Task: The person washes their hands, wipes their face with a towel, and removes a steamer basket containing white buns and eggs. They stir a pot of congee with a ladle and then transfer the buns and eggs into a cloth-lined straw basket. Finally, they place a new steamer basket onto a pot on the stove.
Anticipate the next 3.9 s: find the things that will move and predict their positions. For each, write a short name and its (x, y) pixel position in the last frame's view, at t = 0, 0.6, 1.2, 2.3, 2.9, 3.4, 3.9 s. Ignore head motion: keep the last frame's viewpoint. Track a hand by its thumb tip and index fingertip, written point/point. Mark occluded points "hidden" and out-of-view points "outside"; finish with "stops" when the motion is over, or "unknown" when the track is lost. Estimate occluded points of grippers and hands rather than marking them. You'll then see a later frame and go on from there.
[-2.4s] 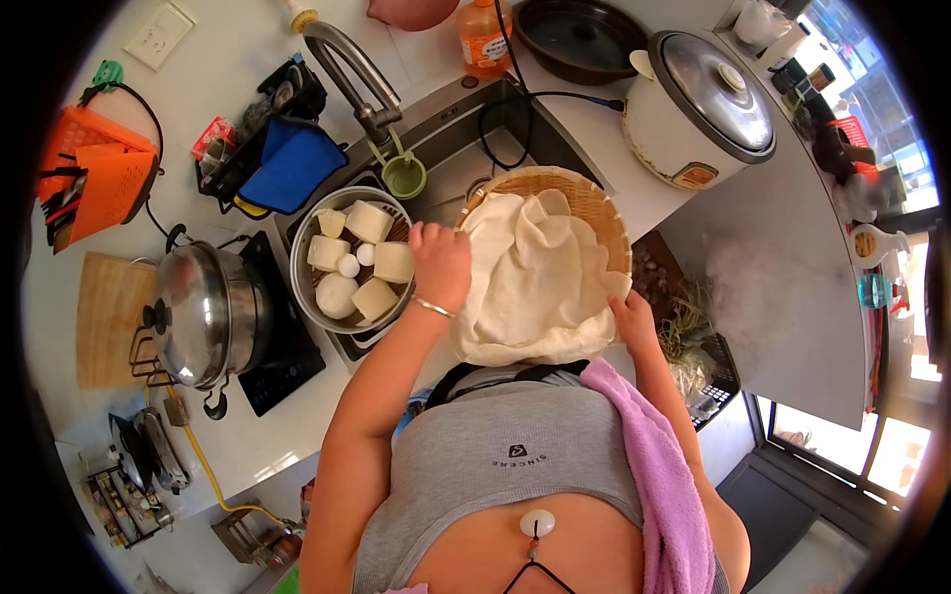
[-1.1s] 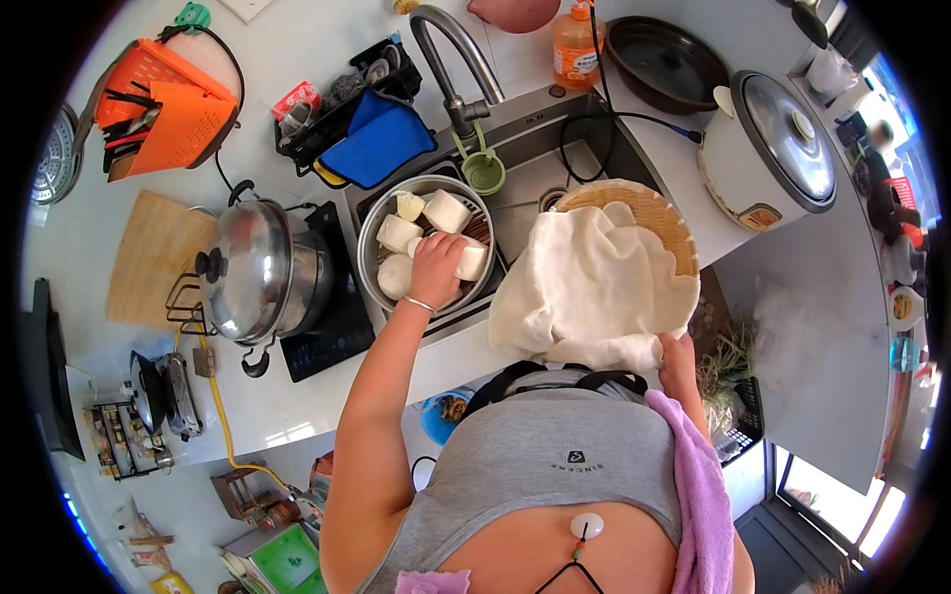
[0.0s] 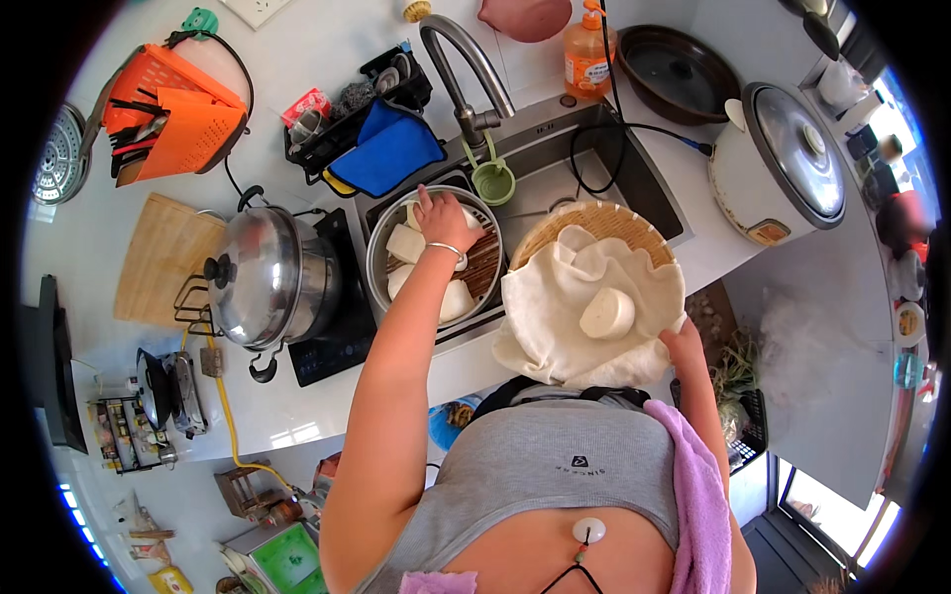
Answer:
white oblong steamed bun: (467, 220) (466, 237) (591, 253) stops
white oblong steamed bun: (406, 244) (406, 244) (406, 244) (406, 244) (415, 244) (455, 257) (638, 302)
left hand: (474, 228)/(447, 195) (465, 233)/(454, 209) (511, 227)/(489, 206) (528, 287)/(518, 240) (423, 237)/(398, 226) (425, 228)/(452, 230) (569, 281)/(556, 259)
right hand: (660, 334)/(661, 311) (662, 333)/(663, 310) (660, 329)/(662, 309) (661, 332)/(663, 310) (661, 328)/(663, 308) (660, 325)/(672, 305) (670, 327)/(690, 283)

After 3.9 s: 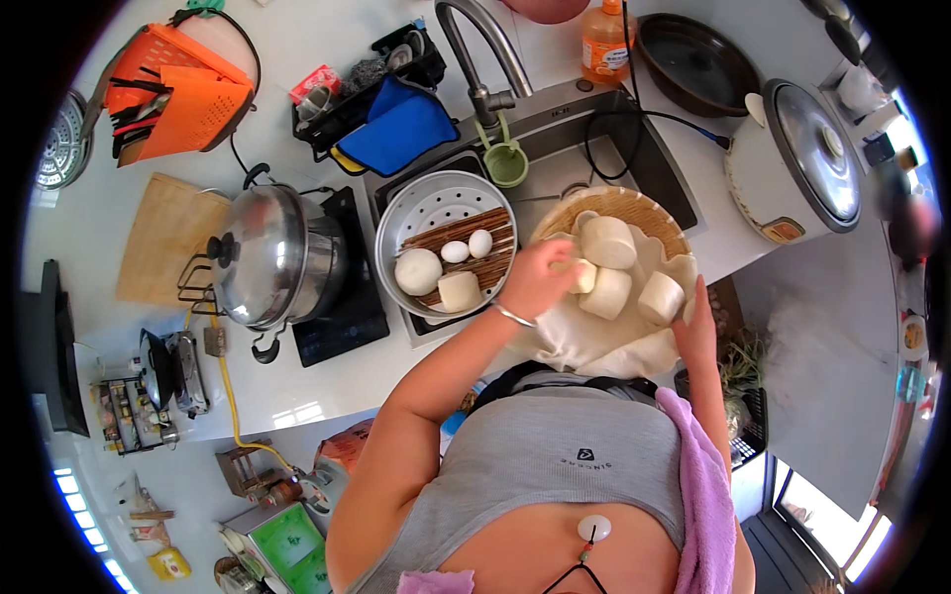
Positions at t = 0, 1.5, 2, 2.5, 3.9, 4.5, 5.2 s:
white oblong steamed bun: (459, 291) (459, 291) (459, 291) (465, 285) (551, 290) stops
white egg: (455, 251) (455, 251) (455, 251) (455, 251) (465, 228) (547, 249) (547, 249)
white egg: (480, 242) (480, 242) (480, 242) (480, 242) (485, 223) (568, 244) (568, 244)
left hand: (582, 268)/(568, 245) (518, 262)/(495, 244) (492, 254)/(466, 235) (472, 290)/(436, 269) (493, 235)/(479, 224) (474, 268)/(462, 264) (541, 364)/(529, 356)
right hand: (681, 319)/(702, 276) (679, 319)/(700, 277) (680, 317)/(701, 275) (675, 315)/(700, 277) (670, 313)/(699, 282) (673, 318)/(703, 290) (699, 344)/(697, 344)

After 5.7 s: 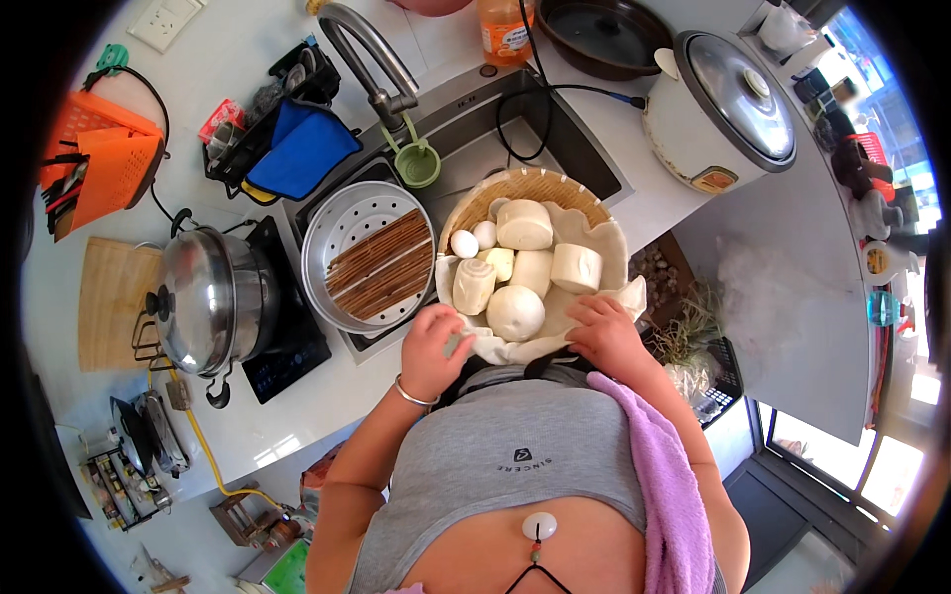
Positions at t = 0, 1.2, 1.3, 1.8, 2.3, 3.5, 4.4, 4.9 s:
cream steamer cloth: (541, 294) (544, 297) (546, 298) (542, 323) (526, 293) (523, 258) (527, 248) (530, 249)
left hand: (474, 339)/(462, 330) (500, 327)/(477, 320) (530, 329)/(509, 315) (489, 353)/(489, 335) (456, 284)/(457, 267) (432, 330)/(427, 327) (501, 260)/(485, 234) (390, 280)/(365, 265)
right hand: (576, 349)/(570, 332) (584, 276)/(581, 265) (582, 275)/(579, 265) (599, 350)/(590, 332) (569, 303)/(570, 269) (636, 245)/(646, 236) (555, 260)/(560, 223) (606, 278)/(611, 268)

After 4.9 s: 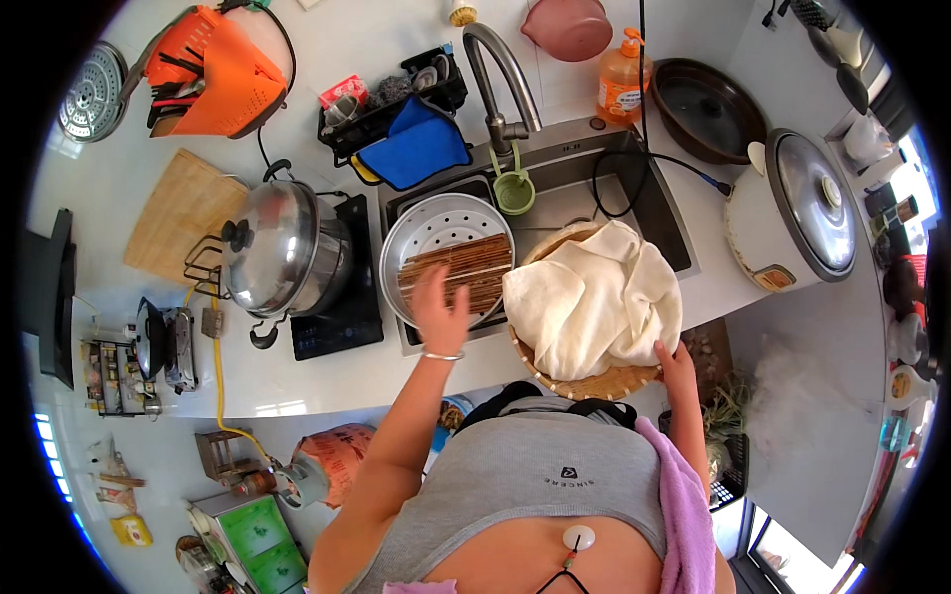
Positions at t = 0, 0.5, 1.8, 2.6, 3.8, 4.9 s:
woven straw basket: (593, 312) (594, 313) (349, 248) (257, 261) (288, 275) (288, 275)
cream steamer cloth: (594, 300) (594, 299) (361, 224) (257, 248) (294, 193) (294, 193)
domed steel pot lid: (269, 247) (269, 247) (182, 285) (196, 334) (259, 241) (263, 240)
perforated metal steamer tray: (447, 263) (447, 263) (447, 263) (447, 263) (462, 260) (478, 256)
brown bamboo steamer mat: (459, 276) (459, 276) (459, 276) (459, 276) (469, 277) (483, 273)
left hand: (463, 290)/(445, 269) (419, 315)/(400, 319) (143, 284)/(150, 292) (156, 330)/(158, 334) (231, 218)/(219, 220) (233, 217)/(221, 218)
right hand: (656, 345)/(662, 338) (652, 354)/(648, 342) (461, 234)/(461, 222) (305, 232)/(324, 241) (526, 249)/(533, 239) (531, 281)/(530, 282)

